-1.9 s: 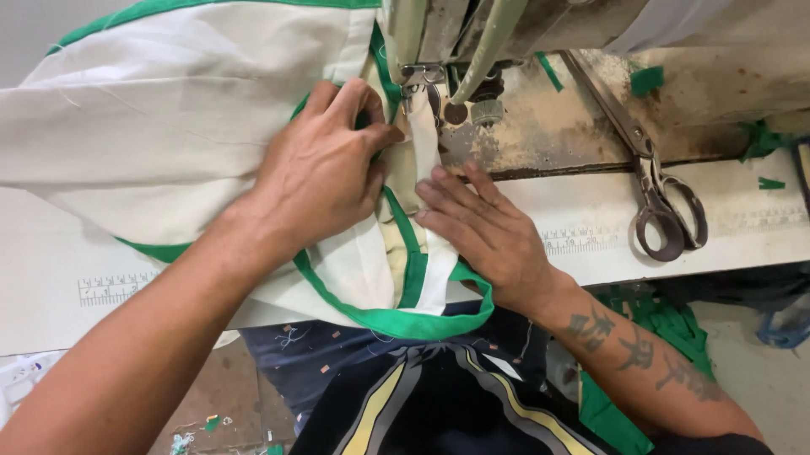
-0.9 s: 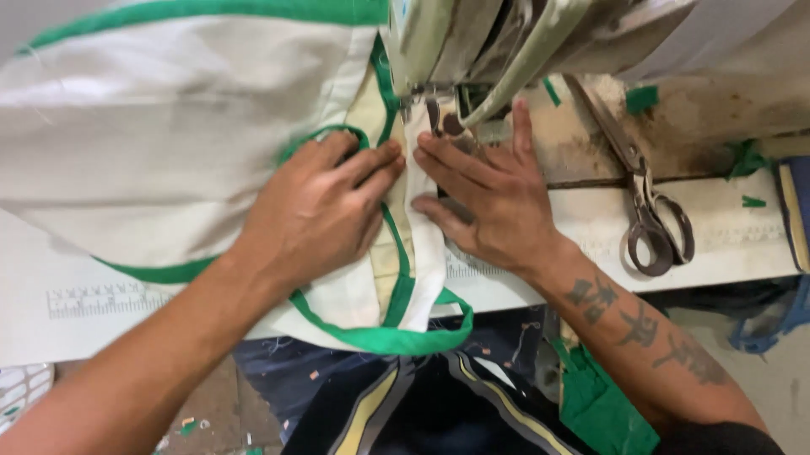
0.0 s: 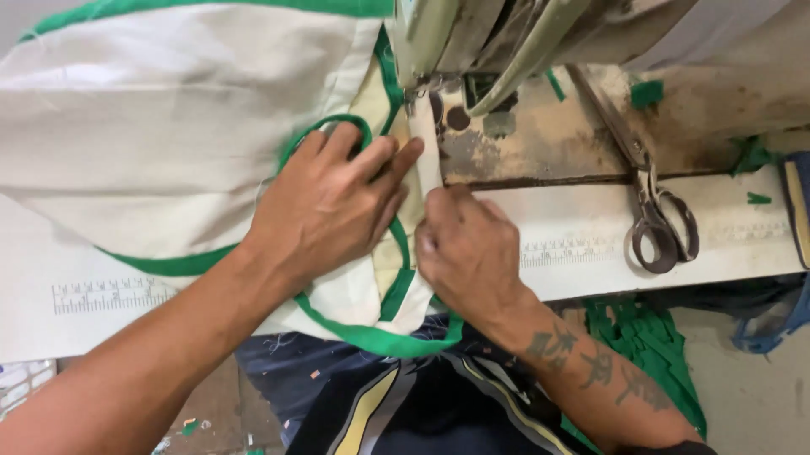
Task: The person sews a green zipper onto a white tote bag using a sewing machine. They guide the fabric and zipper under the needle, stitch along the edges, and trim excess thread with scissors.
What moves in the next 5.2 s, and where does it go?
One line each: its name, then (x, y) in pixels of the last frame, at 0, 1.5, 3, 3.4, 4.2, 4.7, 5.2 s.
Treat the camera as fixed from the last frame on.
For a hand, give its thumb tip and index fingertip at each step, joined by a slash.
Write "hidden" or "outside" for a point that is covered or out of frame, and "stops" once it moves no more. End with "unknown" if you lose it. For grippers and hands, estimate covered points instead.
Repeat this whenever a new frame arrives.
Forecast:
white tote bag with green straps: (228, 152) (229, 137) (233, 136) (224, 121) (220, 133) (207, 127) (204, 107)
left hand: (409, 179)/(420, 131) (395, 185)/(405, 130) (401, 213)/(410, 161) (363, 216)/(411, 167) (379, 217)/(420, 172) (388, 98)/(383, 94) (389, 74)/(399, 31)
right hand: (437, 219)/(439, 220) (408, 198)/(409, 128) (448, 248)/(424, 213) (427, 261)/(422, 215) (429, 234)/(421, 217) (430, 235)/(418, 217) (431, 212)/(415, 193)

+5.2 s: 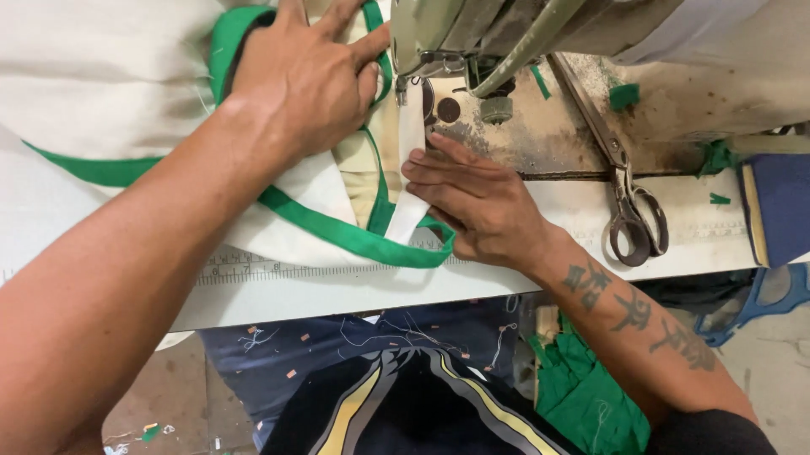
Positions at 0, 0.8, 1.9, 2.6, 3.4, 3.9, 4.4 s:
white tote bag with green straps: (190, 88) (209, 159) (212, 104) (197, 44) (194, 116) (188, 115) (183, 87)
left hand: (382, 66)/(391, 25) (429, 360)/(423, 369) (395, 230)/(407, 162) (398, 187)/(398, 126) (377, 225)/(406, 165) (382, 221)/(410, 180) (373, 191)/(413, 161)
right hand: (423, 204)/(407, 185) (424, 260)/(402, 233) (432, 257)/(419, 231) (431, 196)/(414, 181) (426, 228)/(415, 214) (436, 209)/(420, 206) (434, 187)/(414, 177)

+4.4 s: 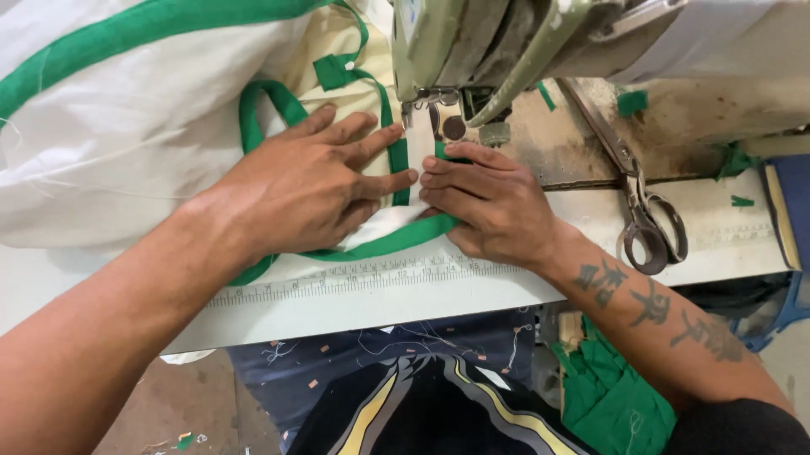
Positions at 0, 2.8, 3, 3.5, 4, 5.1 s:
white tote bag with green straps: (202, 120) (81, 234) (44, 254) (49, 274) (41, 278) (11, 264)
large metal scissors: (630, 176) (630, 176) (598, 146) (564, 263) (491, 244) (521, 275)
left hand: (381, 207)/(419, 175) (305, 285)/(283, 189) (304, 241)/(296, 205) (267, 246)/(267, 259) (272, 258)/(272, 264) (197, 290)/(217, 316)
right hand: (439, 200)/(420, 191) (588, 131)/(606, 109) (555, 108)/(598, 105) (451, 252)/(485, 257) (381, 255)/(425, 265) (417, 261)/(448, 249)

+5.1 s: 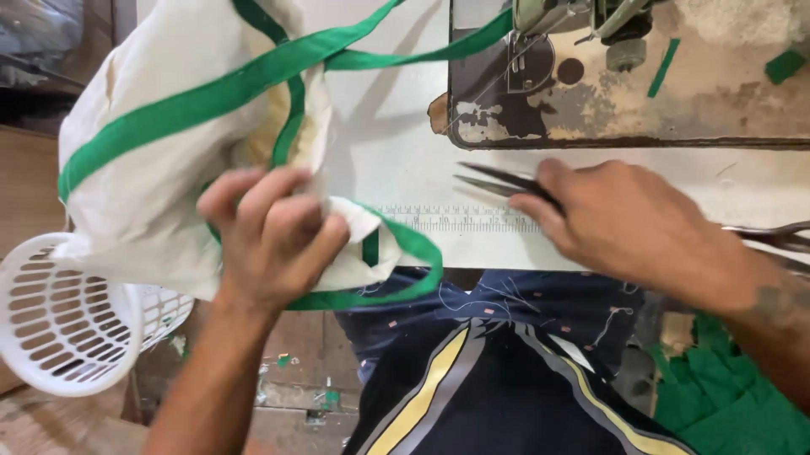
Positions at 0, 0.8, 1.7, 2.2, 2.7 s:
white tote bag with green straps: (209, 145) (207, 160) (183, 197) (227, 212) (232, 143)
large metal scissors: (639, 221) (546, 275) (701, 131) outside outside
left hand: (325, 192)/(338, 218) (287, 260)/(310, 266) (309, 248)/(316, 246) (317, 242)/(294, 214) (293, 85)/outside
right hand: (518, 204)/(552, 199) (439, 271)/(480, 258) (696, 155)/(700, 98) (495, 216)/(503, 220) (542, 253)/(540, 193)

